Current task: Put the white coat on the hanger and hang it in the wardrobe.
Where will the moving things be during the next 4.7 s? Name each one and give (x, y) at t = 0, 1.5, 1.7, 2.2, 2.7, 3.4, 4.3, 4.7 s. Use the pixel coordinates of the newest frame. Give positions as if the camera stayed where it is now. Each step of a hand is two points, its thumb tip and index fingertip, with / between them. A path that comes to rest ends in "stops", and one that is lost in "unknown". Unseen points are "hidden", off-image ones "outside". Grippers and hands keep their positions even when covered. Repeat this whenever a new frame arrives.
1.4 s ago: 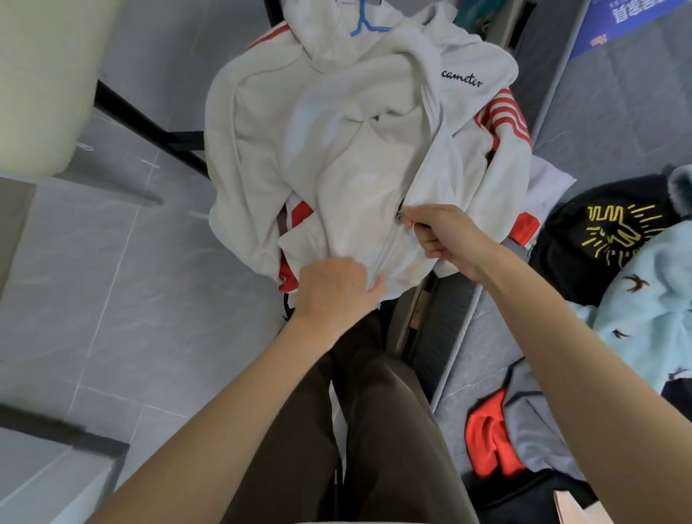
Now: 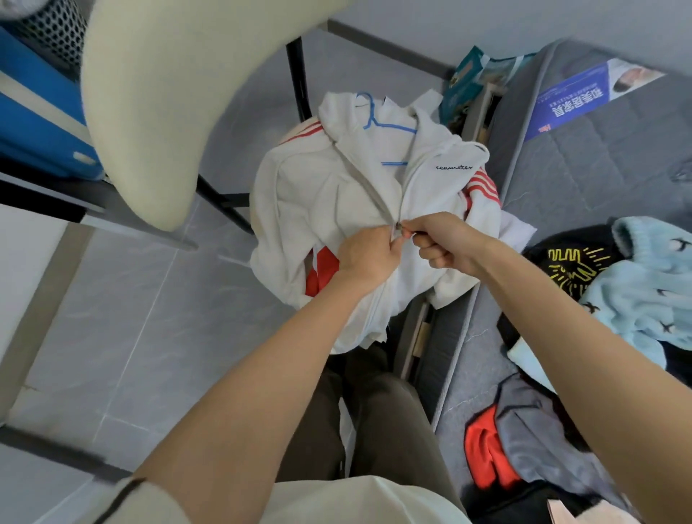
white zip hoodie: (368, 211) (374, 186) (377, 184) (369, 188) (368, 190) (377, 226) outside outside
blue hanger: (375, 121) (375, 121) (375, 121) (375, 121) (383, 113) (432, 107) hidden hidden
left hand: (401, 230)/(386, 247) (361, 230)/(344, 233) (386, 167)/(362, 167) (360, 177)/(356, 190) (362, 179)/(355, 187) (343, 103)/(322, 127) outside unknown
right hand: (405, 226)/(412, 235) (401, 124)/(401, 135) (398, 135)/(398, 149) (385, 116)/(386, 124) (387, 119)/(392, 130) (427, 116)/(453, 145) unknown

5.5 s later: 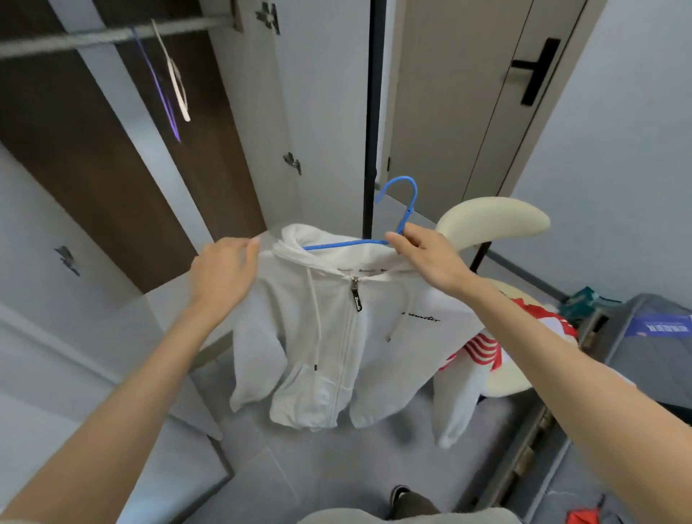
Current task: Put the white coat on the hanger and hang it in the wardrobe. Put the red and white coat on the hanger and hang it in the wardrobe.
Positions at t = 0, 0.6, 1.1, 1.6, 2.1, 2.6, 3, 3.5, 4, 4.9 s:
white zip hoodie: (357, 335) (328, 327) (292, 314) (257, 244) (185, 202) (146, 192) (164, 192) (170, 187) (234, 272) (234, 272)
blue hanger: (401, 228) (307, 231) (253, 170) (164, 123) (102, 79) (73, 59) (79, 74) (80, 70) (80, 70) hidden
left hand: (255, 237)/(252, 254) (248, 219)/(223, 247) (200, 203)/(196, 191) (148, 156)/(151, 151) (109, 96)/(115, 111) (114, 103)/(105, 92) (123, 118)/(112, 110) (100, 98)/(85, 89) (159, 155)/(152, 146) (380, 277)/(385, 262)
right hand: (388, 233)/(405, 256) (300, 237)/(317, 253) (253, 180)/(260, 197) (170, 133)/(175, 143) (103, 83)/(101, 91) (76, 70)/(76, 72) (88, 84)/(85, 90) (112, 69)/(105, 67) (202, 134)/(194, 134) (440, 283)/(434, 280)

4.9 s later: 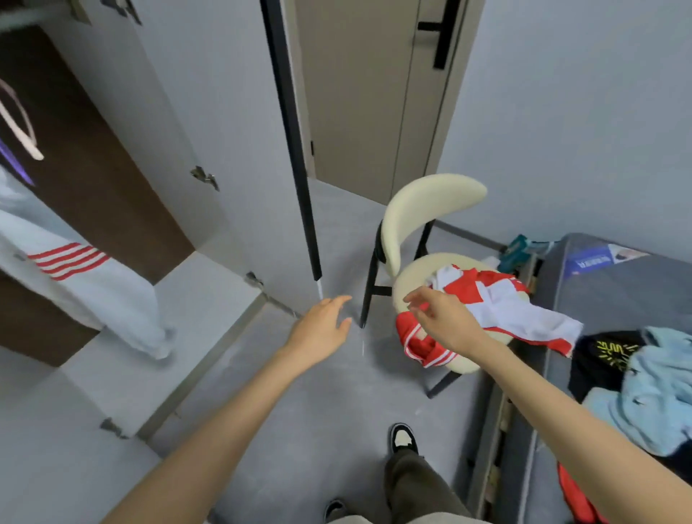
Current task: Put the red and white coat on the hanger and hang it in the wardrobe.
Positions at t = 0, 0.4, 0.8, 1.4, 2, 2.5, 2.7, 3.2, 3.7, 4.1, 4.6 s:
red and white jacket: (481, 308) (481, 308) (481, 308) (466, 307) (495, 314) (506, 333) (510, 337) (610, 344) (571, 331) (502, 297) (470, 311)
left hand: (348, 316)/(348, 293) (465, 302)/(463, 290) (472, 283)/(465, 273) (460, 299)/(442, 285) (471, 299)/(475, 298) (502, 282)/(506, 280) (471, 279)/(469, 274) (562, 239)/(560, 268) (521, 236)/(516, 258) (461, 235)/(459, 241) (468, 312)/(462, 301)
right hand: (414, 306)/(406, 302) (528, 316)/(517, 309) (522, 294)/(519, 289) (471, 298)/(462, 275) (503, 288)/(504, 286) (513, 312)/(501, 305) (547, 289)/(537, 285) outside (623, 234)/(627, 233) (528, 229)/(528, 227) (492, 303)/(483, 298)

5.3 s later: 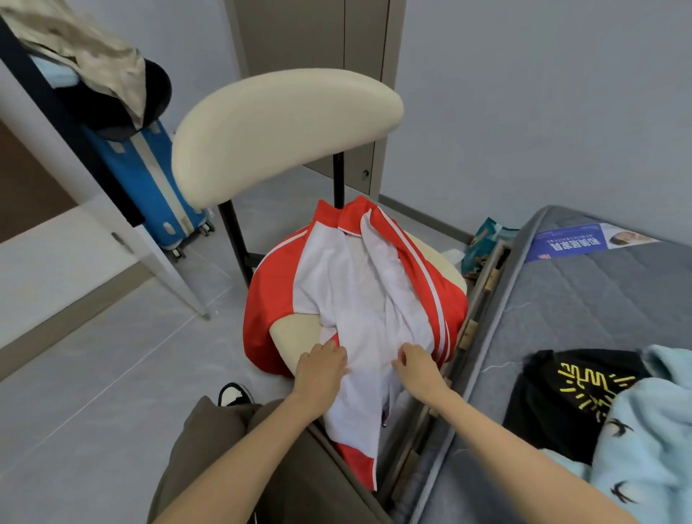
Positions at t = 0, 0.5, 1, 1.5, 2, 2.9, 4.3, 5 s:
red and white jacket: (357, 313) (358, 299) (360, 300) (358, 296) (355, 291) (347, 296) stops
left hand: (348, 360)/(341, 359) (328, 291)/(325, 297) (318, 260)/(311, 251) (324, 319)/(333, 341) (322, 316)/(321, 333) (286, 338)/(283, 335) (292, 350)/(292, 348) (309, 348)/(311, 355)
right hand: (396, 355)/(398, 362) (395, 349)/(400, 353) (400, 236)/(397, 239) (358, 333)/(358, 330) (365, 303)/(368, 310) (318, 367)/(312, 370) (313, 355)/(307, 368) (324, 364)/(320, 376)

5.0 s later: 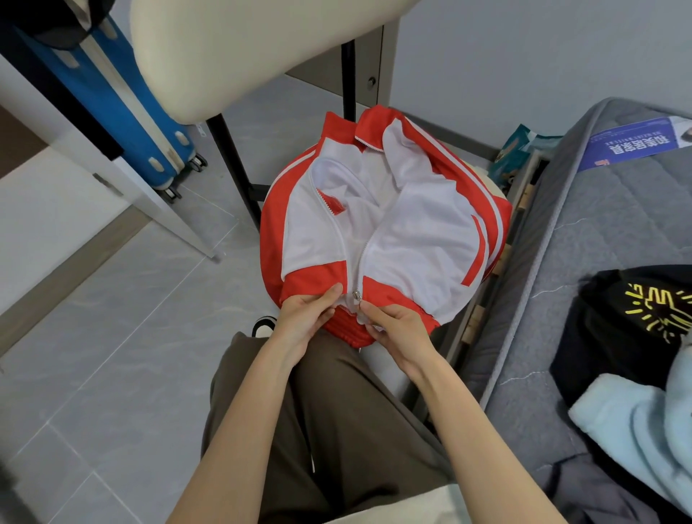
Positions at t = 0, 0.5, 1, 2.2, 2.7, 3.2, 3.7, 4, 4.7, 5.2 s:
red and white jacket: (381, 221) (382, 224) (382, 225) (379, 226) (377, 226) (379, 228) (380, 235) (380, 241) (377, 240) (372, 232)
left hand: (341, 286)/(344, 294) (338, 286)/(339, 293) (341, 293)/(341, 310) (347, 304)/(340, 323) (341, 311)/(322, 339) (389, 268)/(359, 266) (371, 279)/(359, 291) (371, 327)/(355, 329) (373, 255)/(359, 251) (368, 226)/(363, 224)
right hand: (360, 303)/(356, 315) (350, 303)/(354, 315) (356, 302)/(353, 313) (362, 301)/(368, 316) (377, 224)/(377, 226) (386, 241)/(396, 246) (409, 198)/(399, 209) (414, 206)/(403, 213) (384, 147)/(377, 150) (391, 189)/(391, 186)

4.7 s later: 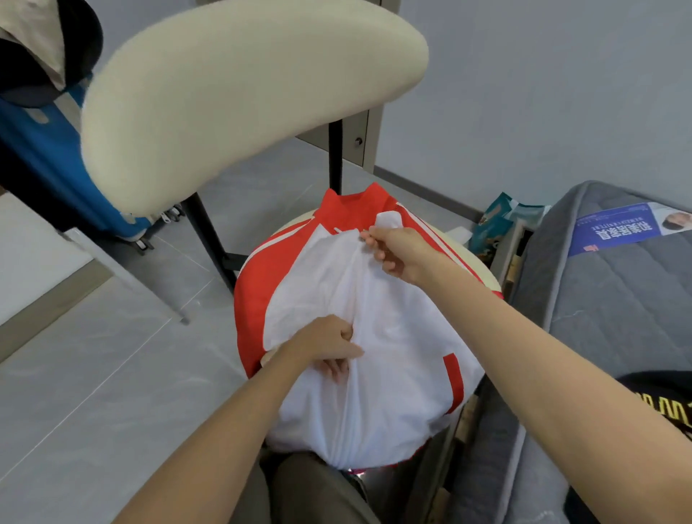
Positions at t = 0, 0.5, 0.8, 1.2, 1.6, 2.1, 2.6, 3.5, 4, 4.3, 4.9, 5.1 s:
left hand: (358, 351)/(342, 348) (353, 322)/(347, 315) (293, 265)/(302, 256) outside unknown
right hand: (371, 234)/(364, 239) (379, 278)/(378, 272) (369, 263)/(356, 257) (24, 64)/outside unknown

